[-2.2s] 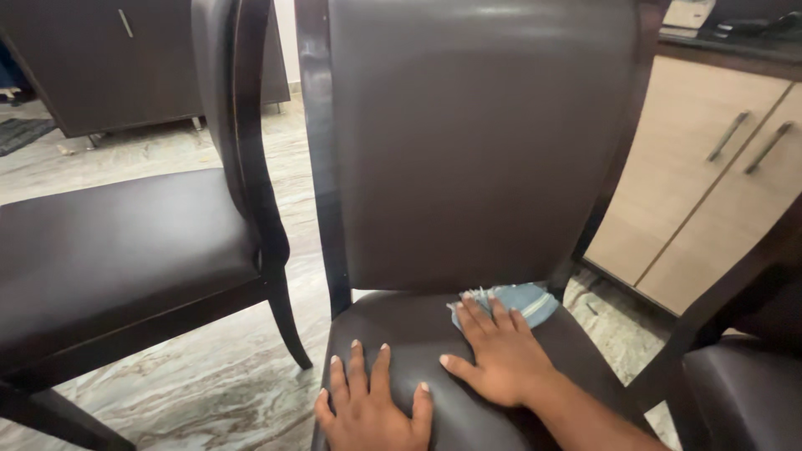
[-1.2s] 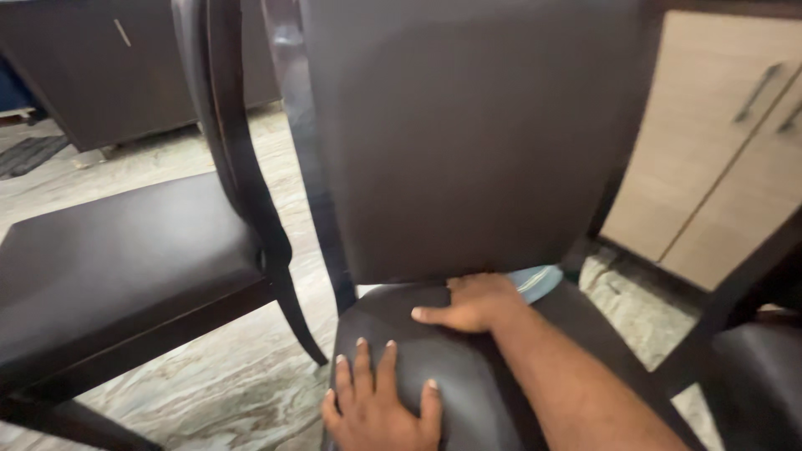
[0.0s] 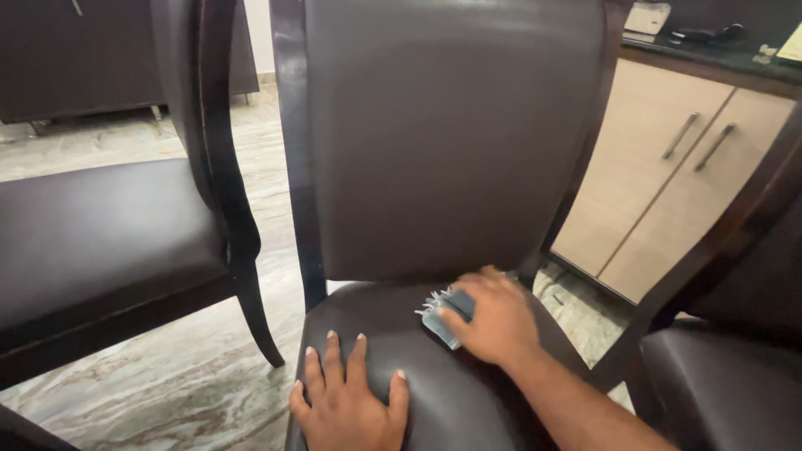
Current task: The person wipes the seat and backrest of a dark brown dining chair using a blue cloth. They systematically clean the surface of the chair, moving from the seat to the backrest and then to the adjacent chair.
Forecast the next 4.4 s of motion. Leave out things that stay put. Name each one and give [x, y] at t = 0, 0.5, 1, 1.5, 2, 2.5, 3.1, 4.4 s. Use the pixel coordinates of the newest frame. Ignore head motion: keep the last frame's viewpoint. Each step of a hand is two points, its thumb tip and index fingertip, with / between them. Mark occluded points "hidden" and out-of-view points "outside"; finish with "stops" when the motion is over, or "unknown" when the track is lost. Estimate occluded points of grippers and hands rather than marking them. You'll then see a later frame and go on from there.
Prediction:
blue striped cloth with fringe: [459, 311] [411, 356] [382, 351] [381, 298] [373, 299] [404, 325] [229, 110] [278, 297]
left hand: [396, 378]/[355, 334] [393, 378]/[347, 334] [369, 359]/[338, 337] [395, 313]/[366, 282] [397, 299]/[365, 301] [411, 347]/[394, 302] [272, 143]/[225, 101] [293, 311]/[268, 310]
right hand: [434, 314]/[449, 286] [440, 386]/[460, 329] [459, 410]/[484, 354] [454, 414]/[480, 357] [450, 417]/[478, 359] [450, 414]/[478, 357] [445, 417]/[475, 361] [443, 418]/[473, 362]

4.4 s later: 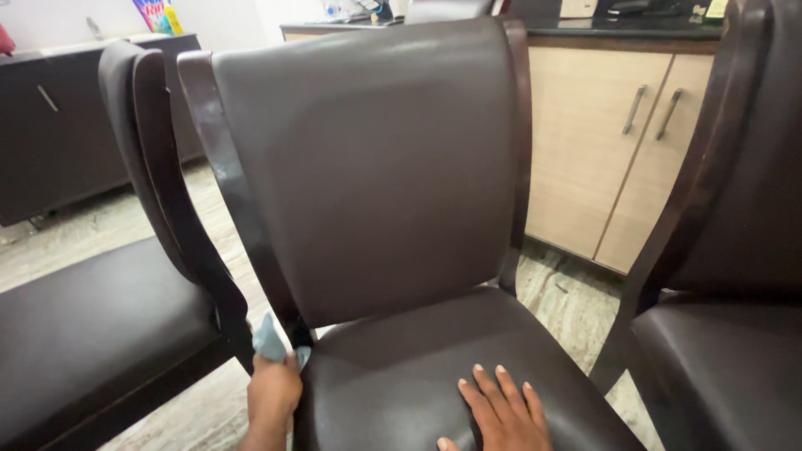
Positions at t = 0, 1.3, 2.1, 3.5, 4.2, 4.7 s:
blue striped cloth with fringe: [274, 345] [341, 341] [355, 363] outside [353, 391] [381, 413]
left hand: [290, 356]/[267, 359] [376, 351]/[358, 317] [404, 372]/[398, 331] [395, 432]/[384, 378] [406, 381]/[385, 345] [378, 440]/[322, 406]

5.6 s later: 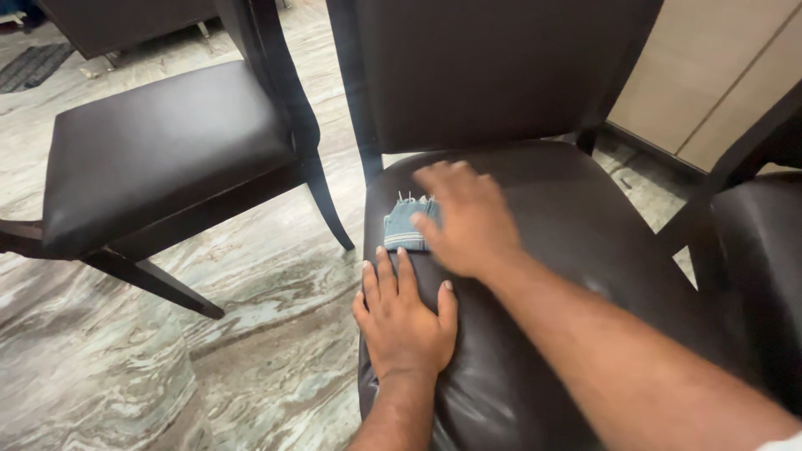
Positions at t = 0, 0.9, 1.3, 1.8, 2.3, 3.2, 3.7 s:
blue striped cloth with fringe: [424, 224] [537, 234] [514, 198] [570, 159] [588, 170] [504, 226] [504, 226]
right hand: [422, 225]/[426, 181] [484, 271]/[502, 212] [471, 223]/[484, 177] [541, 176]/[567, 144] [546, 195]/[587, 159] [499, 282]/[551, 225] [519, 270]/[579, 224]

